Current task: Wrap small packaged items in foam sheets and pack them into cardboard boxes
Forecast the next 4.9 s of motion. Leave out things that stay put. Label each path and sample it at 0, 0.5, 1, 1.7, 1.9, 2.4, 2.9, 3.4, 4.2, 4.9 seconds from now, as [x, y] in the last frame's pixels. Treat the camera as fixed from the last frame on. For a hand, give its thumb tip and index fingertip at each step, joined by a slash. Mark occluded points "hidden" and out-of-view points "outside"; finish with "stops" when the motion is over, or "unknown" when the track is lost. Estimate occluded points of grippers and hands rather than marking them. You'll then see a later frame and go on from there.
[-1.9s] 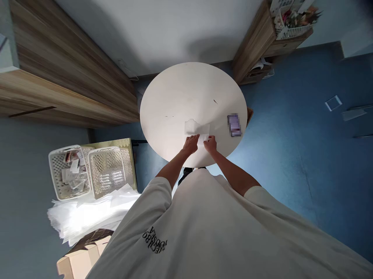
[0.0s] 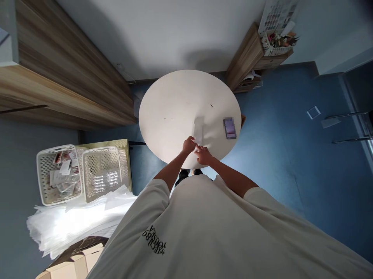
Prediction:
white foam-wrapped package: [199, 133] [199, 133] [199, 133] [194, 141] [192, 139] [194, 141] [191, 140] [190, 138] [187, 136] [155, 129]
left hand: [195, 144]/[194, 140] [196, 144]/[197, 140] [192, 148]/[198, 141] [189, 158]/[195, 148] [187, 159]/[193, 149] [187, 158]/[193, 148] [190, 149]/[192, 145] [188, 149]/[187, 140] [183, 153]/[182, 142] [156, 148]/[156, 134]
right hand: [199, 159]/[196, 156] [201, 158]/[196, 156] [203, 152]/[198, 144] [201, 156]/[194, 151] [200, 156]/[193, 152] [199, 153]/[193, 152] [196, 149]/[192, 145] [194, 140]/[193, 134] [190, 141]/[191, 143] [159, 134]/[161, 135]

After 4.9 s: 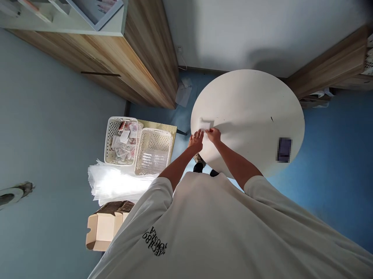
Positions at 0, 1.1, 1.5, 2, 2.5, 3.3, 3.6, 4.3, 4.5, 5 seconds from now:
small clear plastic case: hidden hidden hidden hidden [158, 158] [180, 141] [207, 146] [240, 155] stops
left hand: [200, 144]/[204, 131] [211, 159]/[212, 148] [202, 159]/[204, 154] [162, 156]/[165, 152] [158, 156]/[162, 153] [176, 146]/[180, 140] [202, 150]/[206, 142] [234, 159]/[237, 147] stops
right hand: [206, 131]/[208, 133] [227, 149]/[222, 147] [217, 151]/[216, 150] [184, 156]/[181, 156] [170, 156]/[168, 155] [184, 143]/[182, 140] [211, 148]/[208, 144] [246, 156]/[243, 153] [247, 158]/[243, 154] [246, 160]/[242, 154]

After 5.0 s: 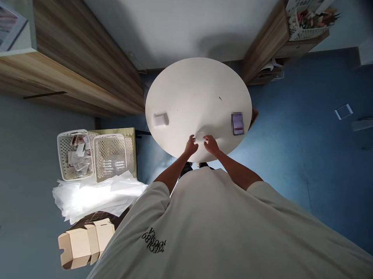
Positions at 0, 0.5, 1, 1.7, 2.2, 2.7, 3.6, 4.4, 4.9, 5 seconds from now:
right hand: [206, 142]/[202, 138] [203, 137]/[200, 137] [203, 135]/[202, 140] [205, 138]/[201, 138] [205, 138]/[201, 138] [205, 137]/[201, 136] [204, 144]/[202, 139] [204, 141]/[200, 136] [177, 144]/[171, 143] [169, 146]/[163, 145]

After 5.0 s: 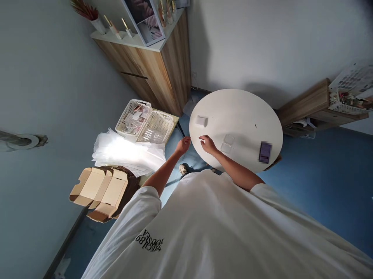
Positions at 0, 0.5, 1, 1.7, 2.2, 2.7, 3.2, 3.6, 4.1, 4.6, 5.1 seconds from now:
card of press-on nails: hidden hidden hidden hidden [130, 110] [163, 104] [210, 125] [230, 140] [228, 148] stops
left hand: [189, 142]/[192, 139] [153, 129]/[157, 126] [143, 124]/[142, 118] [143, 122]/[142, 117] [141, 116]/[137, 108] [164, 117]/[166, 108] [207, 132]/[211, 127] [227, 140]/[230, 135] [221, 150]/[220, 143] [221, 151]/[222, 146] [222, 144]/[222, 139]
right hand: [202, 142]/[198, 139] [168, 134]/[164, 132] [161, 132]/[157, 129] [162, 131]/[159, 129] [162, 131]/[158, 129] [177, 127]/[176, 122] [214, 131]/[218, 123] [232, 142]/[231, 142] [233, 152]/[231, 151] [230, 152]/[227, 151] [233, 147]/[232, 143]

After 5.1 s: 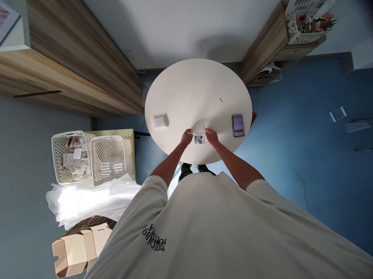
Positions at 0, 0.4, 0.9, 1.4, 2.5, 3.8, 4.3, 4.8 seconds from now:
left hand: [193, 137]/[192, 130] [195, 134]/[192, 127] [193, 132]/[194, 123] [194, 139]/[194, 130] [188, 150]/[194, 137] [174, 158]/[174, 146] [143, 181]/[145, 168] [124, 204]/[129, 194]
right hand: [206, 134]/[203, 130] [204, 133]/[202, 127] [202, 130]/[203, 122] [203, 138]/[203, 129] [206, 149]/[200, 137] [195, 151]/[190, 144] [156, 173]/[152, 169] [148, 197]/[144, 194]

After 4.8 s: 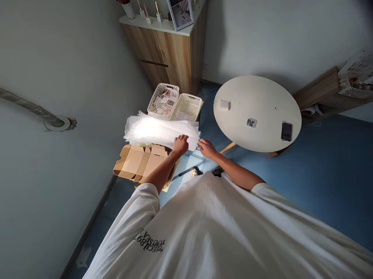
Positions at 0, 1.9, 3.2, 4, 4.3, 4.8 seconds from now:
white foam sheet: [181, 134] [248, 131] [244, 124] [257, 120] [258, 123] [259, 125]
left hand: [185, 143]/[189, 139] [240, 126]/[242, 116] [236, 126]/[238, 121] [242, 126]/[243, 122] stops
right hand: [201, 147]/[197, 146] [262, 130]/[262, 127] [252, 123]/[250, 123] [263, 134]/[260, 132] [261, 138]/[259, 133] [262, 140]/[260, 135]

